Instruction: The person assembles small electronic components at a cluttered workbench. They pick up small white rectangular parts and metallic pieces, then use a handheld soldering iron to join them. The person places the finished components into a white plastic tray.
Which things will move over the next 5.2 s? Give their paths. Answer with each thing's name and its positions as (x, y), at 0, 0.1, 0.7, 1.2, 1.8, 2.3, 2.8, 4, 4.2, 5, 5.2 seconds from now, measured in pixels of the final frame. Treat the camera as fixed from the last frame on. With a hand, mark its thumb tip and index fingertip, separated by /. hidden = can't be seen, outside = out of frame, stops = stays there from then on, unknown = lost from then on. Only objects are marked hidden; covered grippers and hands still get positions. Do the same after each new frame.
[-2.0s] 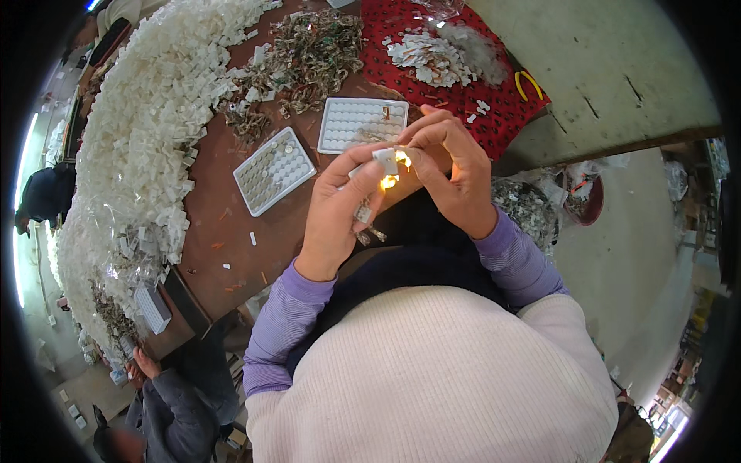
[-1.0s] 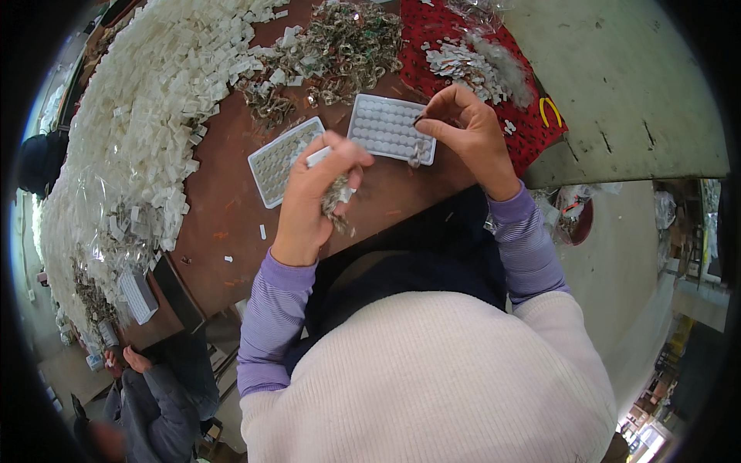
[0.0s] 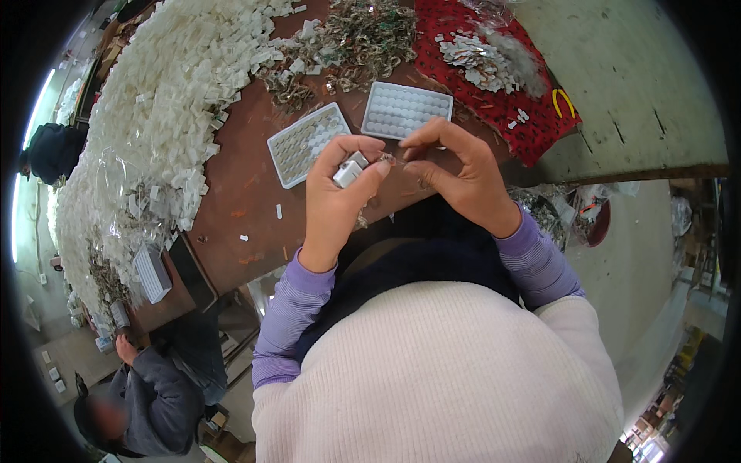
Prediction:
bunch of LED string lights with white cases: (350, 172) (359, 173) (341, 165) (348, 189) (365, 190) (111, 183) hidden hidden hidden hidden hidden
coiled LED wire with circuit board: (405, 163) (406, 165) (376, 156) (381, 168) (409, 170) (380, 180) (387, 182) (351, 182) (370, 170) (324, 181) (326, 187)
white hinged battery case: hidden hidden hidden hidden hidden hidden hidden (323, 159) (321, 165) (290, 158) (295, 158)
left hand: (383, 167)/(378, 154) (390, 168)/(385, 155) (375, 155)/(372, 133) (370, 172)/(377, 144) (393, 180)/(391, 153) (123, 163)/(114, 171) (216, 150)/(215, 142) (329, 183)/(318, 172) (330, 173)/(327, 165) (283, 174)/(295, 159) (286, 176)/(297, 159)
right hand: (412, 165)/(411, 153) (412, 165)/(409, 154) (397, 171)/(405, 160) (407, 180)/(402, 179) (412, 178)/(414, 173) (392, 185)/(392, 183) (397, 185)/(396, 181) (348, 182)/(345, 179) (360, 169)/(365, 165) (337, 122)/(333, 120) (339, 121)/(334, 118)

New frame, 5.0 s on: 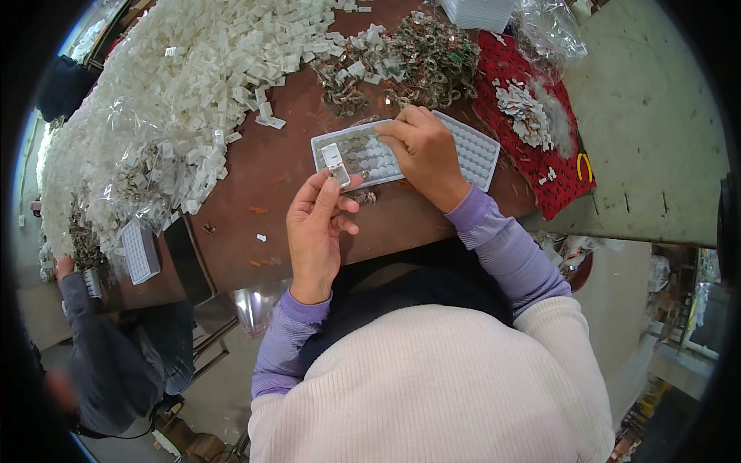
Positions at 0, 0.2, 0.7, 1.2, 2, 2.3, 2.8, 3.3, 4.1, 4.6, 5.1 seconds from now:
coiled LED wire with circuit board: (364, 197) (363, 203) (387, 204) (345, 211) (377, 213) (390, 214) (409, 220) (444, 217) (495, 212) (475, 220) (417, 188)
white hinged battery case: (336, 164) (339, 166) (396, 179) (321, 179) (371, 183) (392, 185) (420, 198) (453, 188) (484, 190) (477, 194) (404, 163)
small white pull tab: hidden hidden hidden hidden hidden hidden hidden hidden (513, 181) (485, 193) hidden
left hand: (326, 180)/(338, 167) (328, 183)/(338, 167) (399, 203)/(395, 175) (320, 195)/(329, 183) (358, 191)/(362, 186) (374, 201)/(378, 192) (402, 196)/(412, 189) (442, 184)/(446, 186) (479, 187)/(484, 181) (470, 190)/(474, 192) (393, 152)/(414, 154)
right hand: (388, 140)/(385, 137) (389, 139)/(385, 134) (411, 194)/(410, 189) (372, 174)/(370, 165) (375, 204)/(378, 190) (412, 204)/(413, 185) (434, 191)/(449, 185) (461, 203)/(472, 200) (515, 185)/(520, 180) (489, 201)/(493, 199) (450, 128)/(454, 116)

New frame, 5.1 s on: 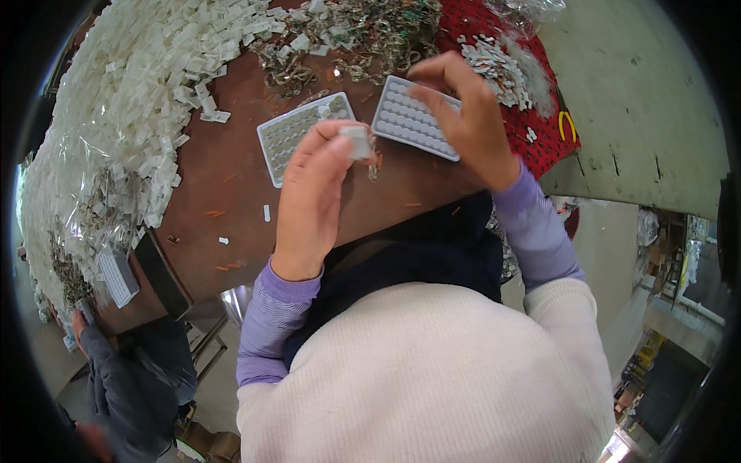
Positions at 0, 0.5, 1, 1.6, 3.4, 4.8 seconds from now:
coiled LED wire with circuit board: (373, 169) (353, 170) hidden hidden hidden hidden
white hinged battery case: (355, 142) (342, 163) (342, 115) (324, 179) (222, 213) (253, 225)
coiled LED wire with circuit board: hidden (415, 74) (397, 113) (402, 155) (261, 187) (301, 203)
white hinged battery case: hidden hidden hidden hidden (236, 171) (259, 180)
empty white plastic tray: (417, 118) (417, 118) (448, 171) (454, 160) stops
left hand: (339, 132)/(366, 130) (343, 127)/(366, 115) (356, 116)/(363, 82) (364, 162)/(363, 147) (235, 187)/(234, 174) (265, 199)/(270, 186)
right hand: (409, 94)/(413, 81) (429, 71)/(427, 65) (395, 120)/(394, 117) (426, 165)/(423, 152) (267, 185)/(270, 184) (322, 166)/(317, 154)

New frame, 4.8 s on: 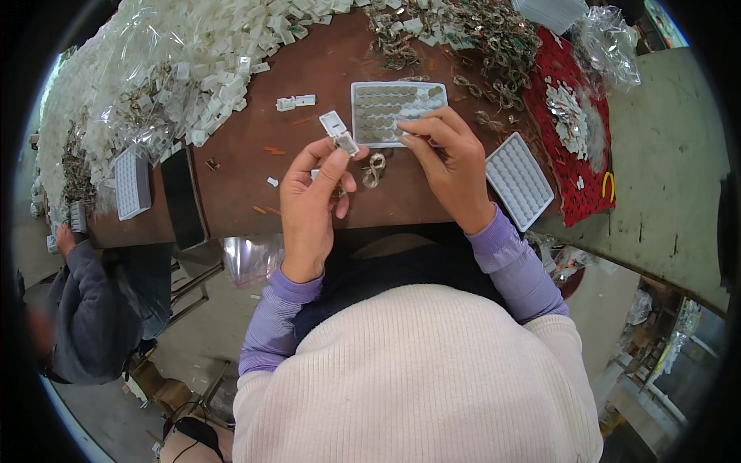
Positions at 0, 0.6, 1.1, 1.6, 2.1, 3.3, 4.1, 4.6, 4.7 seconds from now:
white hinged battery case: (316, 175) (352, 177) (371, 182) (342, 165) (394, 173) hidden hidden hidden hidden
coiled LED wire with circuit board: (374, 170) (394, 177) (416, 193) (385, 167) (431, 174) (477, 205) (498, 192) (503, 202) (501, 206)
white hinged battery case: (339, 133) (386, 138) (409, 151) (368, 133) (429, 145) (507, 174) (522, 169) (528, 185) (527, 185)
small white pull tab: hidden hidden hidden hidden hidden hidden (574, 183) (538, 186) (532, 190)
left hand: (341, 153)/(346, 143) (380, 164)/(381, 143) (405, 176)/(404, 157) (372, 155)/(371, 140) (428, 168)/(425, 152) (501, 177)/(498, 175) (521, 168)/(526, 160) (526, 179)/(522, 180) (525, 185)/(521, 186)
right hand: (404, 143)/(405, 130) (404, 155)/(405, 149) (425, 165)/(418, 156) (406, 132)/(405, 122) (441, 167)/(441, 150) (502, 192)/(526, 190) (571, 179)/(579, 177) (539, 191)/(548, 193) (533, 194)/(542, 194)

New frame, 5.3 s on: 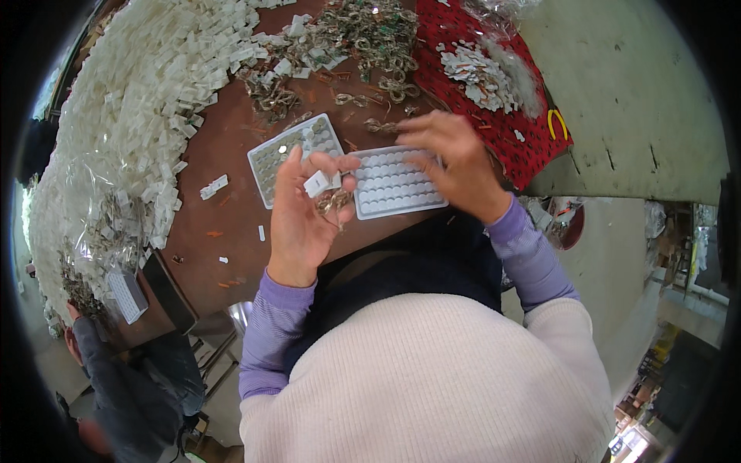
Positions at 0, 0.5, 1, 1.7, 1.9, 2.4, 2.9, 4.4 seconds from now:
coiled LED wire with circuit board: (333, 201) (326, 152) hidden hidden hidden hidden hidden hidden
white hinged battery case: (317, 183) (312, 188) (305, 194) (215, 196) (266, 216) (267, 217) (270, 223) hidden
coiled LED wire with circuit board: (380, 125) (385, 116) (373, 166) (330, 204) (344, 232) (369, 228) (363, 239) (383, 204)
white hinged battery case: (214, 186) (214, 186) (214, 186) (227, 169) (285, 175) (288, 181) (292, 192) (305, 193)
left hand: (295, 153)/(332, 156) (361, 141)/(353, 101) (337, 173)/(345, 157) (225, 184)/(216, 175) (294, 193)/(286, 175) (291, 195)/(294, 183) (314, 218)/(291, 211) (311, 202)/(316, 193)
right hand: (411, 159)/(408, 142) (390, 113)/(395, 108) (386, 170)/(388, 160) (348, 207)/(342, 205) (315, 199)/(313, 199) (344, 188)/(344, 188) (330, 203)/(331, 207) (348, 207)/(354, 202)

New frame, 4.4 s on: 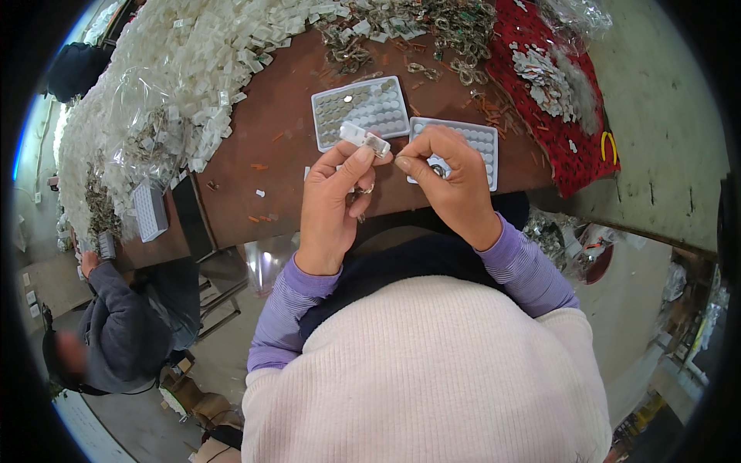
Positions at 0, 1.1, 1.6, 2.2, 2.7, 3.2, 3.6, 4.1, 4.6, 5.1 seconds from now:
white hinged battery case: hidden hidden (366, 163) (328, 157) hidden hidden hidden hidden hidden hidden
coiled LED wire with circuit board: (435, 171) (371, 157) (397, 179) (363, 166) (394, 171) (403, 185) (428, 179) (439, 158) (484, 174) (459, 166)
white hinged battery case: (365, 139) (351, 112) (400, 127) (341, 116) (397, 130) (416, 149) (464, 142) (466, 121) (506, 150) (471, 147)
small white pull tab: (572, 146) (572, 146) (572, 146) (572, 146) (572, 146) (572, 146) (572, 146) (568, 145) (521, 136) (481, 147)
left hand: (367, 150)/(373, 144) (353, 131)/(358, 112) (404, 157)/(400, 139) (353, 139)/(357, 124) (399, 149)/(401, 141) (404, 160)/(415, 147) (441, 141)/(444, 142) (444, 126)/(452, 118) (486, 154)/(491, 134) (458, 150)/(470, 134)
right hand: (401, 166)/(409, 161) (391, 118)/(394, 110) (410, 142)/(404, 134) (379, 103)/(377, 94) (415, 146)/(410, 138) (430, 141)/(435, 133) (453, 163)/(475, 153) (571, 147)/(574, 148) (529, 138)/(531, 136) (486, 148)/(492, 144)

